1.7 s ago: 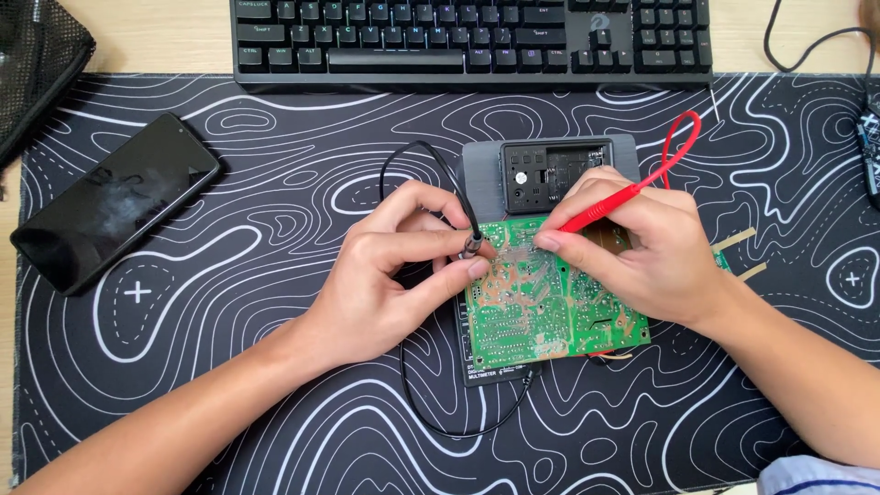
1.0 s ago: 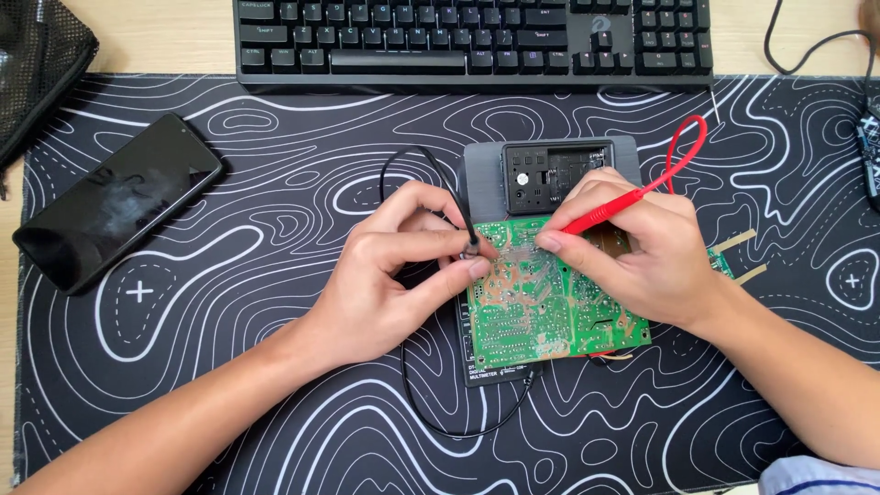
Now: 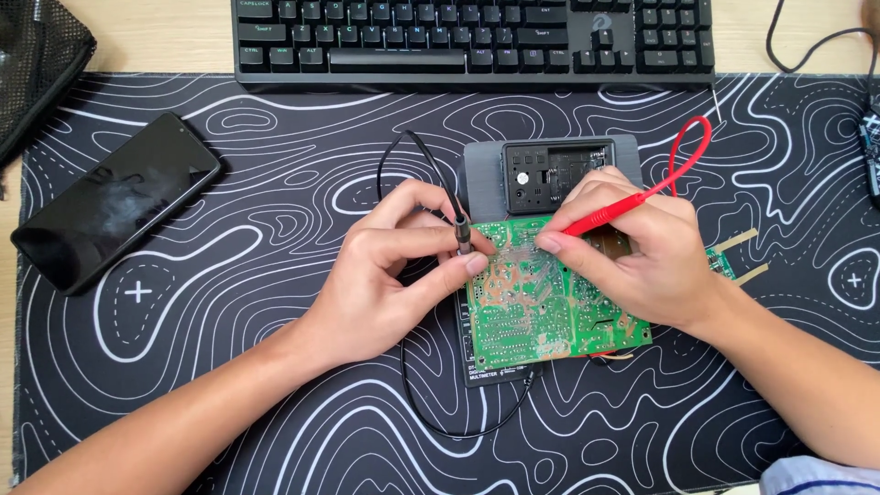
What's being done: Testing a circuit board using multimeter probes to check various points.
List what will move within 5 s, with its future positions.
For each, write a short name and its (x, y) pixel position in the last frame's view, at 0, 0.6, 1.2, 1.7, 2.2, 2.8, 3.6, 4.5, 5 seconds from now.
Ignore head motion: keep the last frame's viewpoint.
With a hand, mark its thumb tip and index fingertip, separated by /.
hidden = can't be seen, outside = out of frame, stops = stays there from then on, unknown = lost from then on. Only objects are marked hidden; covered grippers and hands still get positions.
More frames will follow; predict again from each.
red multimeter probe: (595, 219) (595, 220) (601, 238) (601, 248) (601, 248) (600, 263) (603, 221) (592, 287) (600, 252)
left hand: (479, 262)/(471, 279) (480, 263)/(478, 274) (478, 262)/(456, 283) (481, 262)/(461, 282) (481, 263)/(469, 286) (481, 262)/(486, 272) (480, 263)/(478, 279) (480, 262)/(480, 275) (480, 263)/(490, 265)
right hand: (542, 242)/(548, 232) (542, 241)/(547, 233) (557, 245)/(549, 242) (557, 250)/(551, 251) (553, 247)/(552, 251) (546, 261)/(551, 260) (558, 231)/(560, 245) (532, 273)/(545, 261) (549, 254)/(550, 246)

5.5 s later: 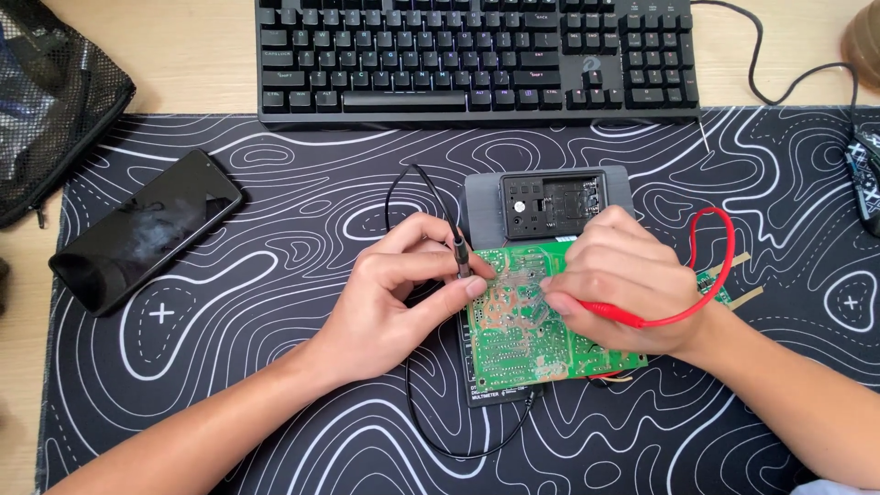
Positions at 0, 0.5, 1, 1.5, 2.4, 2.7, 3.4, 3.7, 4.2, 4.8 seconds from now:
red multimeter probe: (604, 309) (601, 282) (636, 284) stops
black multimeter probe: (462, 256) (445, 237) (429, 213) (432, 206) (421, 220) (417, 227) (393, 230) (408, 237) (412, 237) (415, 234)
left hand: (478, 284)/(472, 305) (471, 271)/(482, 266) (461, 252)/(458, 277) (461, 243)/(475, 245) (457, 244)/(455, 268) (458, 248)/(454, 243) (445, 232)/(455, 213) (456, 241)/(457, 243) (458, 236)/(457, 241) (457, 231)/(451, 239)
right hand: (549, 295)/(551, 295) (557, 289)/(554, 274) (603, 279)/(604, 270) (600, 278)/(601, 269) (596, 287)/(595, 271) stops

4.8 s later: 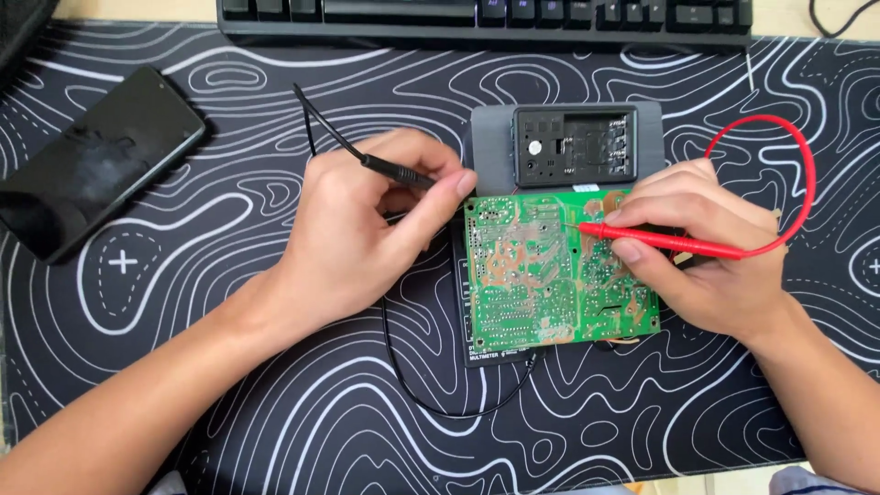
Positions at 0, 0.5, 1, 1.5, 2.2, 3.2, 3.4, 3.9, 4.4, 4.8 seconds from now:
red multimeter probe: (656, 239) (651, 239) (653, 238) (649, 242) (651, 240) (638, 263) (637, 269) (640, 247) stops
black multimeter probe: (413, 179) (439, 180) (417, 169) stops
left hand: (462, 176)/(454, 185) (489, 195)/(468, 197) (466, 181)/(439, 236) (476, 170)/(438, 239) (471, 168)/(444, 238) (472, 169)/(436, 235) (471, 169)/(434, 235) (472, 170)/(420, 241) (471, 170)/(431, 240) (473, 172)/(430, 235)
right hand: (615, 241)/(613, 223) (613, 242)/(612, 222) (614, 242)/(607, 219) (612, 249)/(606, 226) (613, 248)/(608, 227) (599, 269)/(592, 253) (596, 276)/(590, 260) (603, 256)/(597, 233) (603, 252)/(597, 229) (605, 247)/(598, 224)

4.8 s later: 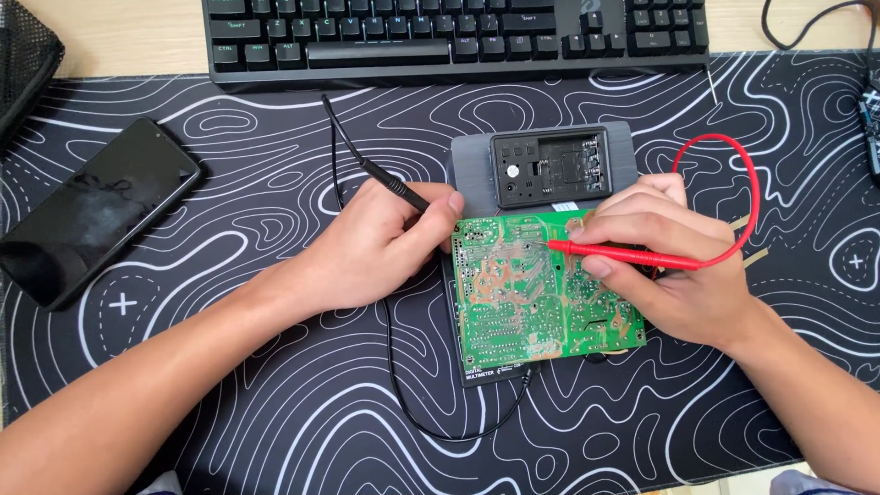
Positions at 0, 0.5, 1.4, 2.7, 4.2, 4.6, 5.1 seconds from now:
left hand: (457, 199)/(420, 261) (464, 215)/(394, 236) (460, 209)/(420, 246) (456, 207)/(428, 255) stops

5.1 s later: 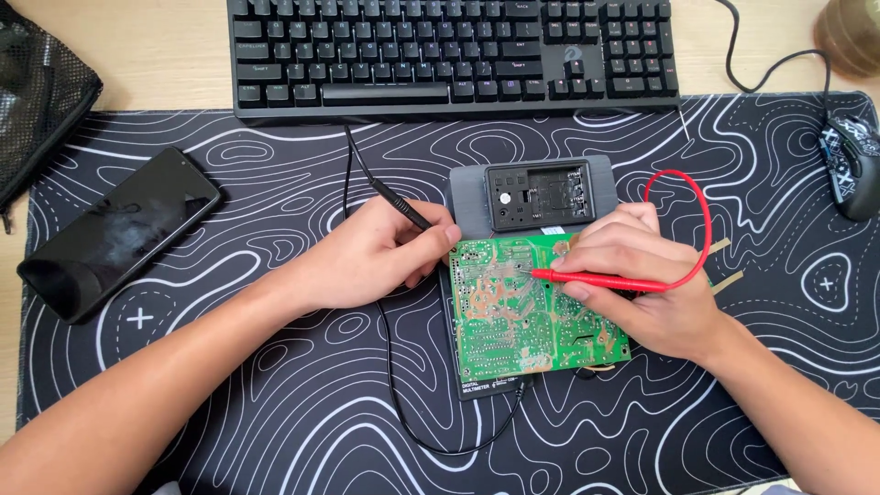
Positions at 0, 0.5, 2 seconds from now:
red multimeter probe: (598, 279) (598, 291) (636, 281)
right hand: (565, 291)/(560, 273) (566, 301)/(559, 285) (600, 284)/(592, 281)

